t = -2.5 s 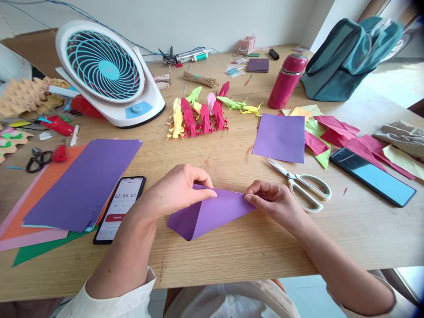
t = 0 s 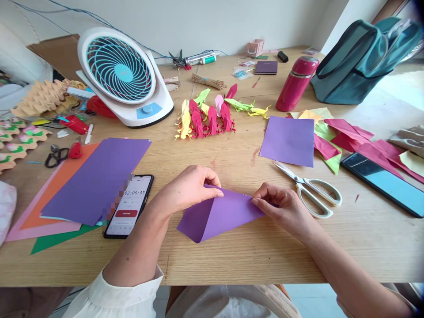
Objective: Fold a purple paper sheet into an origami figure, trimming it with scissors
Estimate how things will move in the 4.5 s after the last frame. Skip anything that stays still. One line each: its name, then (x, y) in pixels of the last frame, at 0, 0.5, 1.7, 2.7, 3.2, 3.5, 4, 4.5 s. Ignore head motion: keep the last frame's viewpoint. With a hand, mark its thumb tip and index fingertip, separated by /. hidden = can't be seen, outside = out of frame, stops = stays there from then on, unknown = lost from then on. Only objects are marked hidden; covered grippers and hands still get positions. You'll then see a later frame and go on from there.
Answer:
left hand: (222, 193)/(218, 195) (222, 193)/(218, 196) (230, 244)/(232, 209) (227, 226)/(239, 212) (228, 226)/(238, 211) (232, 228)/(238, 210) (253, 235)/(242, 205) (244, 231)/(242, 204)
right hand: (252, 200)/(257, 207) (252, 201)/(255, 208) (253, 204)/(255, 202) (254, 203)/(254, 203) (253, 203)/(255, 203) (253, 202)/(255, 202) (262, 199)/(262, 199) (288, 223)/(273, 208)

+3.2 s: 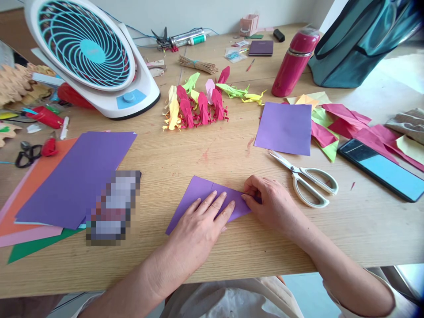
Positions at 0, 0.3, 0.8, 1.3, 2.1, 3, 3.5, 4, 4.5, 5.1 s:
left hand: (222, 221)/(233, 205) (226, 224)/(233, 204) (248, 229)/(236, 199) (239, 226)/(236, 197) (244, 235)/(246, 196) (237, 240)/(248, 197) (234, 237)/(248, 198) (238, 239)/(250, 197) (241, 237)/(249, 199) (241, 236)/(249, 197)
right hand: (248, 196)/(249, 196) (248, 195)/(249, 196) (257, 192)/(257, 192) (283, 216)/(268, 201) (279, 225)/(269, 207) (265, 222)/(263, 203) (270, 222)/(269, 201) (271, 222)/(265, 206) (269, 228)/(259, 217) (266, 224)/(252, 210)

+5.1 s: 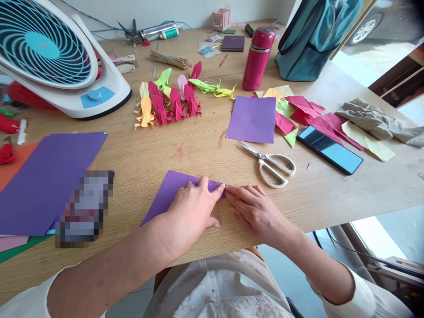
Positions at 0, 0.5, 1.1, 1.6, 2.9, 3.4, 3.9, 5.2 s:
left hand: (213, 221)/(221, 185) (213, 224)/(214, 189) (209, 219)/(209, 192) (207, 218)/(213, 192) stops
right hand: (232, 207)/(222, 197) (233, 204)/(221, 193) (233, 200)/(216, 187) (230, 190)/(214, 191) (236, 188)/(213, 186) (230, 194)/(214, 180) (222, 223)/(220, 199) (231, 211)/(236, 191)

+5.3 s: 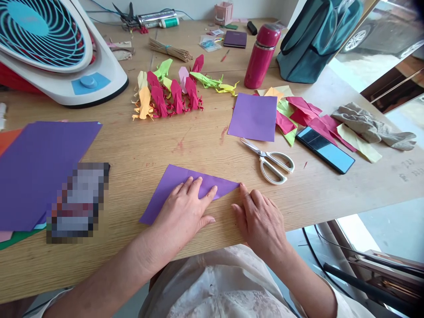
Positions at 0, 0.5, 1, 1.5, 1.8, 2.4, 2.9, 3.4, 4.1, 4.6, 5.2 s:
left hand: (207, 215)/(214, 188) (208, 215)/(213, 189) (210, 216)/(212, 192) (206, 218)/(217, 194) (205, 219)/(217, 197) (209, 225)/(215, 197) (230, 230)/(214, 199) (235, 235)/(211, 199) (228, 242)/(200, 208) (222, 244)/(193, 212) (197, 251)/(173, 226)
right hand: (234, 204)/(240, 185) (231, 194)/(218, 185) (201, 175)/(189, 180) (200, 177)/(188, 184) (201, 176)/(189, 184) (199, 177)/(187, 182) stops

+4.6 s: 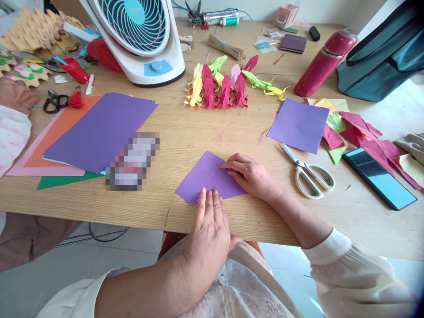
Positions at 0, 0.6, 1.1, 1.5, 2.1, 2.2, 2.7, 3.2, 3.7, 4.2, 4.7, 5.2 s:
purple paper sheet with a diagonal fold: (209, 178) (210, 180) (212, 180) (215, 179) (218, 178) (216, 178) (227, 182) (242, 148) (239, 139) (227, 121) (228, 135) (225, 132)
left hand: (239, 236)/(220, 197) (216, 233)/(199, 204) (211, 236)/(197, 205) (203, 219)/(199, 200) (209, 190)/(197, 162) (209, 189)/(197, 165) (210, 179)/(204, 157) (218, 126)/(213, 118) (226, 140)/(219, 149) (215, 129)/(207, 138) (233, 148)/(224, 153) (211, 133)/(202, 136)
right hand: (231, 171)/(221, 169) (232, 171)/(220, 169) (240, 163)/(230, 164) (245, 159)/(239, 158) (247, 160)/(238, 158) (248, 161)/(239, 158) (248, 161)/(240, 156) (255, 149)/(253, 156) (255, 143)/(250, 150) (238, 161)/(241, 172) (233, 161)/(241, 171) (239, 163)/(245, 174)

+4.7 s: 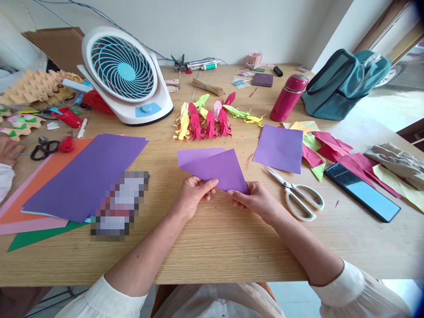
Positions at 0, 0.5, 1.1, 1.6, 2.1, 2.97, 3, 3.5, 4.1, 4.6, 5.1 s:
purple paper sheet with a diagonal fold: (216, 168) (213, 166) (208, 160) (215, 162) (231, 180) (231, 190) (230, 195) (229, 216) (226, 216) (227, 210) (225, 203)
left hand: (222, 181)/(214, 185) (199, 169)/(191, 170) (194, 164)/(187, 166) (197, 166)/(187, 170) (214, 180)/(204, 183) (205, 183)/(200, 181) (204, 187)/(200, 182) (195, 223)/(215, 224) (200, 244)/(217, 234) (205, 238)/(210, 237) (207, 214)/(201, 219)
right hand: (224, 194)/(233, 201) (230, 195)/(237, 204) (240, 196)/(252, 206) (252, 172)/(247, 168) (243, 175)/(245, 177) (257, 186)/(252, 180) (258, 189)/(253, 181) (258, 226)/(244, 219) (255, 236)/(245, 236) (248, 225)/(242, 227) (238, 208)/(236, 202)

